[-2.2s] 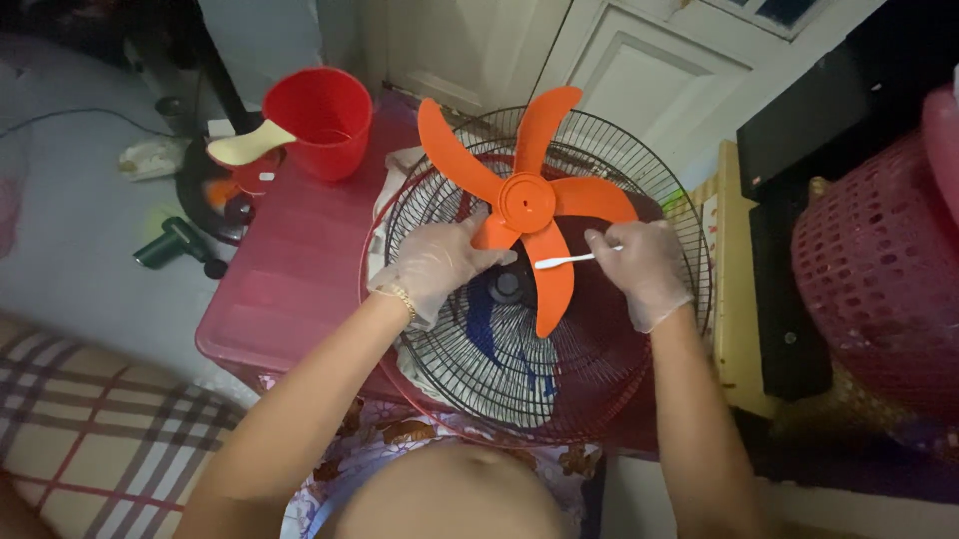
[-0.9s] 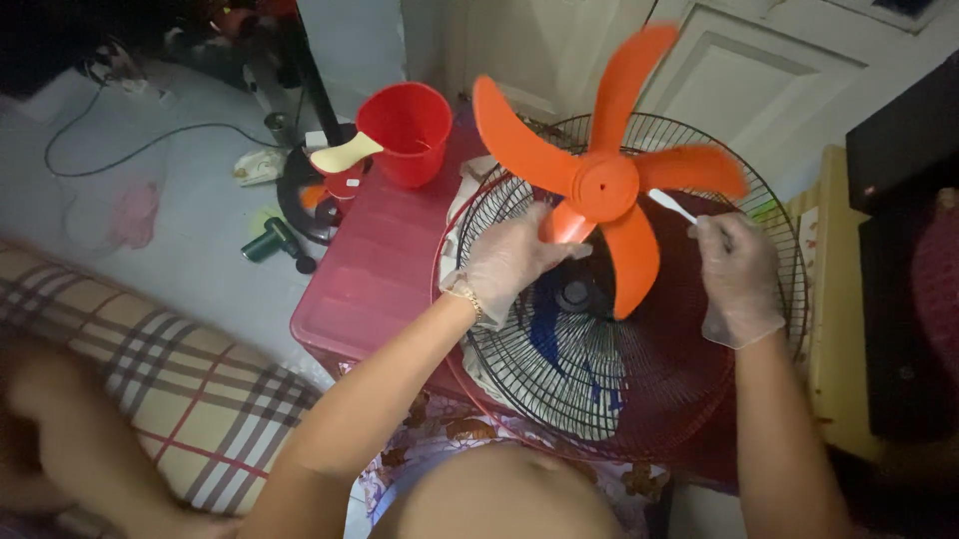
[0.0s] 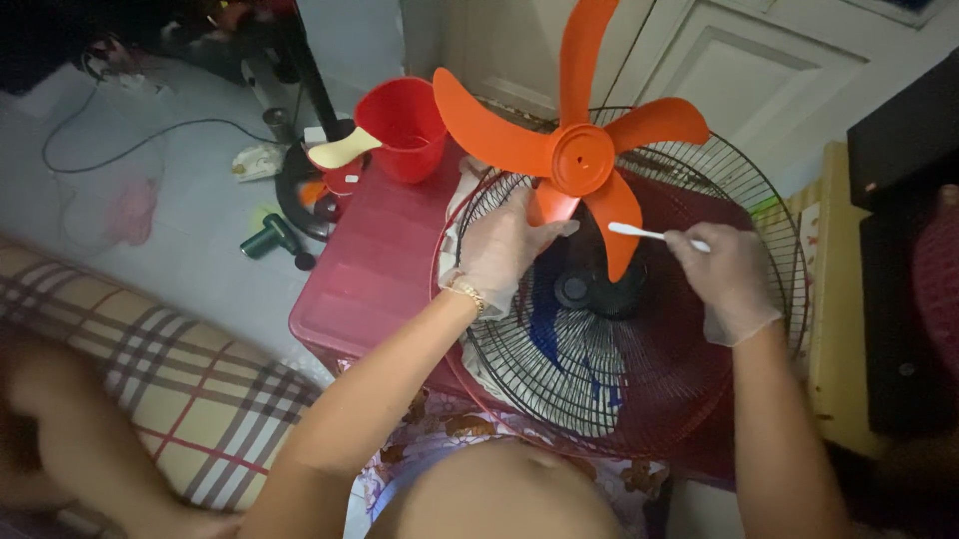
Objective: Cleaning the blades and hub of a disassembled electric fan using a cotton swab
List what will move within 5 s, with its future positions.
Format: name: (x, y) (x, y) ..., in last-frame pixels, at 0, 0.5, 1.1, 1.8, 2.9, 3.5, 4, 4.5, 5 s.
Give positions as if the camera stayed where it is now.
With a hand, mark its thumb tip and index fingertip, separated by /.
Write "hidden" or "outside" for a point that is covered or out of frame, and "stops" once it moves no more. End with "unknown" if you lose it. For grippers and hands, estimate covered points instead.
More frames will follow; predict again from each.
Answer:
orange five-blade fan propeller: (580, 159) (572, 144) (609, 156) (613, 164) (575, 147) (534, 155) (537, 152) (563, 179) (570, 208)
white toothbrush: (656, 235) (667, 226) (601, 260) (629, 223) (592, 271) (600, 262) (636, 218) (683, 214) (643, 223)
left hand: (565, 228)/(534, 204) (567, 215)/(540, 193) (557, 227)/(575, 202) (565, 231)/(579, 222) (549, 224)/(556, 215) (507, 191)/(534, 196) (545, 229)/(545, 202) (521, 256)/(551, 279) (572, 273)/(567, 231)
right hand: (668, 237)/(683, 244) (680, 228)/(691, 238) (621, 262)/(630, 289) (644, 231)/(655, 253) (612, 278)/(614, 285) (619, 270)/(624, 273) (650, 233)/(652, 247) (693, 230)/(684, 237) (659, 231)/(652, 268)

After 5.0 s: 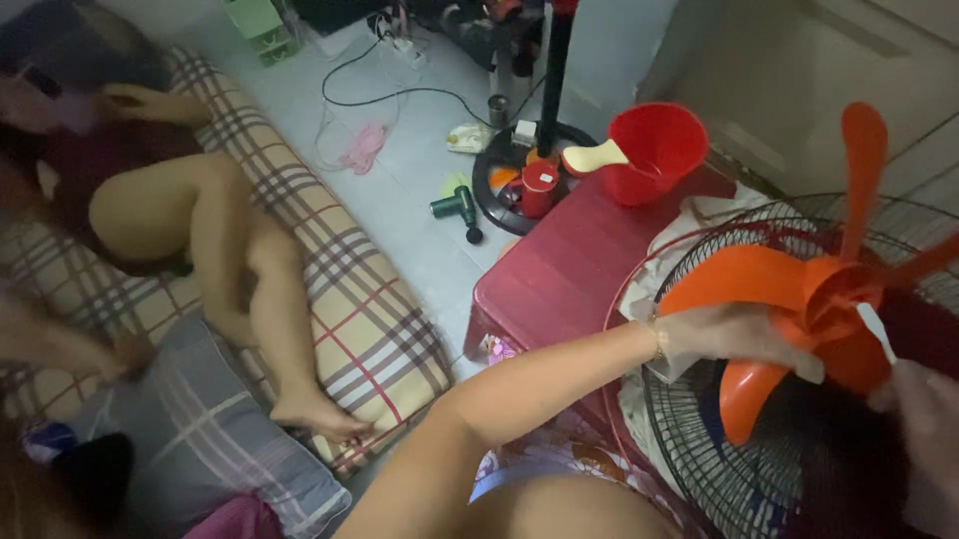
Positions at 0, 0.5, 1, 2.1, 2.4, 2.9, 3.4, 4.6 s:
orange five-blade fan propeller: (839, 298) (838, 297) (809, 293) (819, 329) (821, 338) (813, 333) (808, 346) (808, 325)
white toothbrush: (887, 347) (866, 357) (867, 347) (821, 367) (852, 360) (863, 342) (864, 351) (868, 360)
left hand: (814, 365)/(812, 318) (787, 354)/(762, 292) (768, 349)/(779, 310) (850, 313)/(786, 313) (843, 339)/(799, 309) (817, 319)/(793, 311) (793, 333)/(788, 347) (774, 306)/(782, 314)
right hand: (907, 366)/(873, 400) (901, 390)/(890, 396) (874, 364)/(885, 389) (838, 373)/(871, 418) (868, 369)/(885, 407) (884, 375)/(890, 380) (887, 382)/(879, 386) (875, 390)/(859, 406)

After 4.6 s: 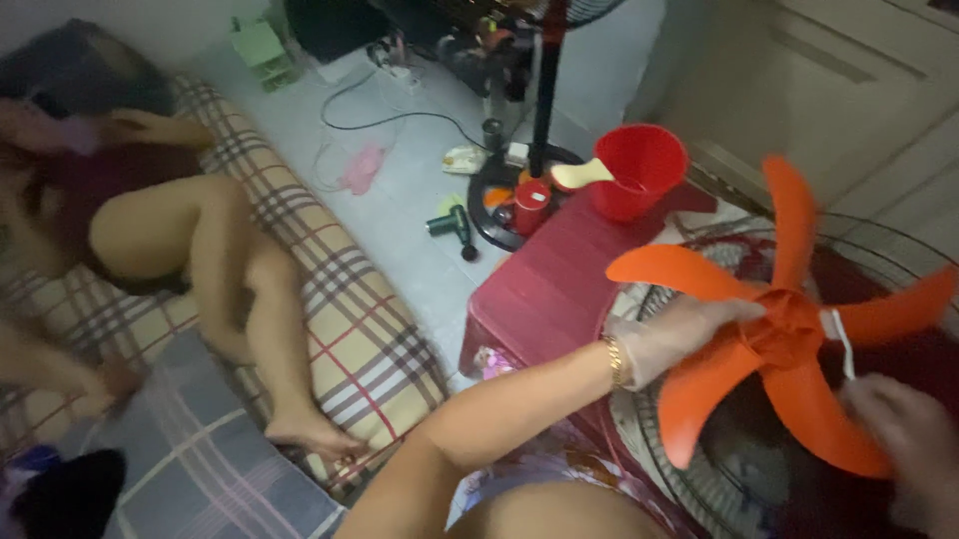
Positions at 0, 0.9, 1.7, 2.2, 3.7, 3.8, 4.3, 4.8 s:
orange five-blade fan propeller: (782, 328) (762, 320) (759, 320) (755, 317) (767, 377) (771, 373) (781, 355) (786, 304)
white toothbrush: (848, 359) (887, 350) (869, 350) (814, 368) (805, 368) (841, 352) outside outside
left hand: (749, 311)/(758, 318) (761, 295)/(727, 292) (770, 288)/(730, 290) (738, 289)/(727, 283) (769, 345)/(748, 350) (778, 339)/(754, 345) (816, 321)/(759, 323) (788, 288)/(728, 293)
right hand: (857, 389)/(843, 406) (883, 375)/(861, 383) (876, 380)/(849, 378) (827, 386)/(811, 382) outside/(940, 400) outside/(943, 394) outside outside

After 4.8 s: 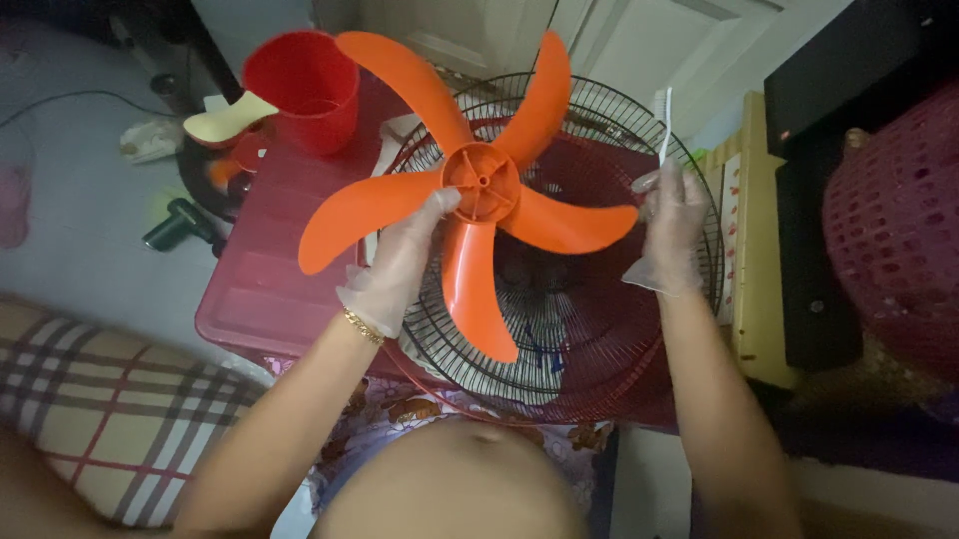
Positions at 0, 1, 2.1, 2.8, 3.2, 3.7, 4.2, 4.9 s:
orange five-blade fan propeller: (481, 183) (455, 164) (449, 164) (424, 154) stops
white toothbrush: (665, 142) (555, 210) (546, 217) (562, 203) (549, 213) (584, 182) (576, 183) (623, 176)
left hand: (463, 170)/(443, 191) (441, 165)/(429, 142) (421, 166)/(430, 151) (395, 172)/(420, 162) (394, 173)/(414, 156) (394, 172)/(416, 160) (392, 174)/(417, 162) (367, 162)/(394, 148)
right hand: (673, 163)/(647, 189) (562, 215)/(581, 239) (566, 221)/(574, 242) (578, 206)/(582, 242) (568, 214)/(571, 246) (584, 197)/(584, 234) (584, 198)/(587, 233) (624, 194)/(611, 209)

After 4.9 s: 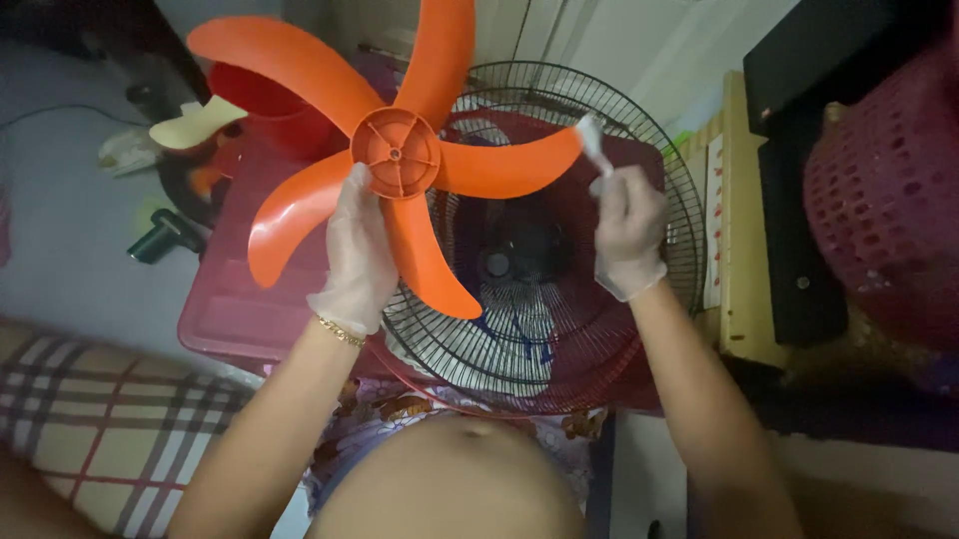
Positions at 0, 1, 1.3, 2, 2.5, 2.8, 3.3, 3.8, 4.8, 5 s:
orange five-blade fan propeller: (396, 153) (427, 158) (453, 170) (451, 173) (437, 167) (435, 168) (441, 172) (438, 174) (204, 1) (541, 28)
white toothbrush: (602, 162) (507, 200) (516, 195) (500, 214) (497, 227) (489, 263) (492, 241) (496, 236) (877, 66) outside
left hand: (341, 162)/(370, 147) (406, 172)/(409, 148) (424, 202)/(428, 172) (426, 206)/(422, 184) (393, 167)/(409, 156) (396, 173)/(409, 157) (404, 176)/(417, 158) (396, 181)/(412, 163) (382, 142)/(341, 148) (402, 115)/(437, 15)
right hand: (604, 180)/(593, 196) (531, 206)/(541, 210) (534, 202)/(538, 178) (528, 215)/(505, 202) (525, 227)/(502, 217) (510, 263)/(504, 257) (510, 257)/(504, 249) (519, 244)/(514, 238) (823, 164)/(827, 129) (900, 200)/(896, 167)

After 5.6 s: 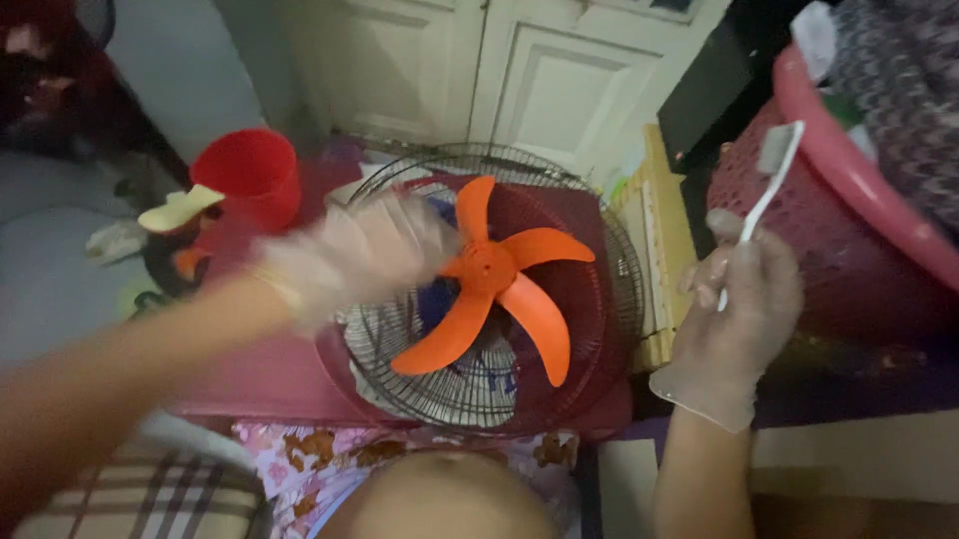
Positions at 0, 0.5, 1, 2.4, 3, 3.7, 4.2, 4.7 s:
white toothbrush: (757, 213) (726, 239) (496, 350) (486, 317) (493, 327) (481, 343) stops
left hand: (352, 235)/(391, 231) outside (442, 374)/(446, 284) (440, 353)/(424, 319) (448, 370)/(422, 318) (448, 362)/(432, 314) stops
right hand: (739, 253)/(737, 233) (700, 286)/(699, 256) (525, 370)/(521, 358) (509, 339)/(489, 323) (520, 355)/(505, 335) (509, 350)/(494, 341) (507, 343)/(494, 332) (497, 343)/(488, 343)

